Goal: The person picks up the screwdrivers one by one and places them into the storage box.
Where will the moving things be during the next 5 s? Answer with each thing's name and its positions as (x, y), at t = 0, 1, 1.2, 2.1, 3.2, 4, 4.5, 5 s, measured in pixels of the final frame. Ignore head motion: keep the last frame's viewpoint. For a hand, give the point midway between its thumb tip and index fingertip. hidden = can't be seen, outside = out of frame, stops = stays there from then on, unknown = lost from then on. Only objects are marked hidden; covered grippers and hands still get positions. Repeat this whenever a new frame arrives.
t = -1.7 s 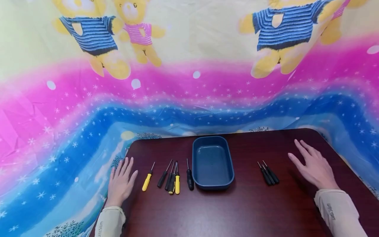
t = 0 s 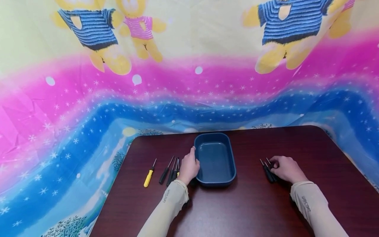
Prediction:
small black screwdriver: (272, 167) (270, 159) (262, 154) (226, 146) (205, 149) (203, 155) stops
right hand: (274, 166) (270, 154) (263, 149) (227, 141) (206, 143) (204, 148) stops

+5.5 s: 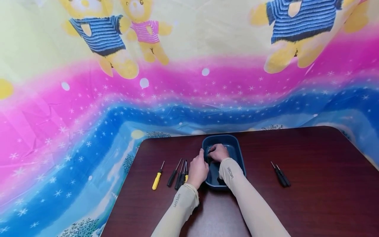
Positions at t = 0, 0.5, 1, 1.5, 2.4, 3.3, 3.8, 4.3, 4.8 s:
right hand: (210, 153) (211, 146) (226, 135) (268, 146) (288, 171) stops

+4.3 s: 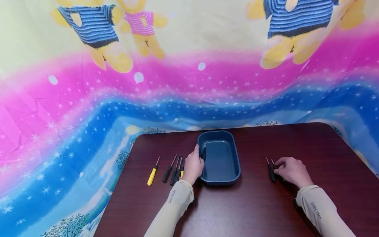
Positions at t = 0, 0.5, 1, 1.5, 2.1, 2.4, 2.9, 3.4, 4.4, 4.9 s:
small black screwdriver: (277, 169) (277, 166) (274, 165) (267, 159) (255, 154) (244, 151) (227, 148) (215, 150) (209, 163) (208, 167)
right hand: (278, 169) (279, 167) (276, 163) (269, 156) (258, 150) (247, 148) (229, 145) (218, 147) (209, 160) (208, 165)

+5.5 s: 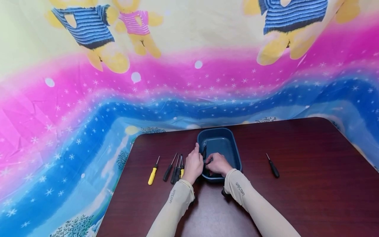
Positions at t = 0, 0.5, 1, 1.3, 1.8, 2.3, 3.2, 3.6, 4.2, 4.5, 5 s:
small black screwdriver: (273, 167) (273, 167) (273, 167) (273, 167) (273, 167) (273, 167) (274, 165) (274, 165) (269, 162) (264, 158) (253, 152)
right hand: (208, 166) (208, 169) (208, 166) (208, 162) (226, 148) (266, 150) (274, 163) (274, 165) (268, 160) (263, 155) (253, 148)

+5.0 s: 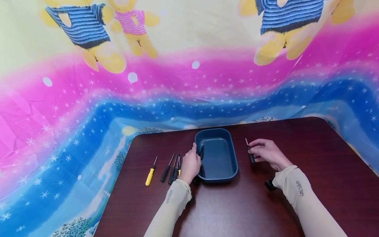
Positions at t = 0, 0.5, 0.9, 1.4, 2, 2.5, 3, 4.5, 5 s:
small black screwdriver: (250, 153) (237, 147) (226, 144) (213, 143) (207, 145) (207, 150) stops
right hand: (251, 148) (237, 143) (226, 140) (215, 138) (208, 141) (208, 144) (207, 147) stops

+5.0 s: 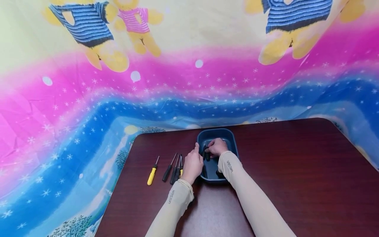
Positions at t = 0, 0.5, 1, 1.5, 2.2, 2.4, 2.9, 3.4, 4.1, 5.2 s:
yellow-handled screwdriver: (153, 172) (153, 172) (153, 172) (153, 172) (153, 172) (153, 172) (154, 171) (154, 170) (155, 170) (178, 157)
left hand: (201, 148) (202, 149) (201, 149) (202, 149) (202, 149) (199, 148) (165, 153) (155, 167) (157, 169) (181, 153)
right hand: (209, 148) (210, 137) (226, 132) (236, 139) (237, 144) stops

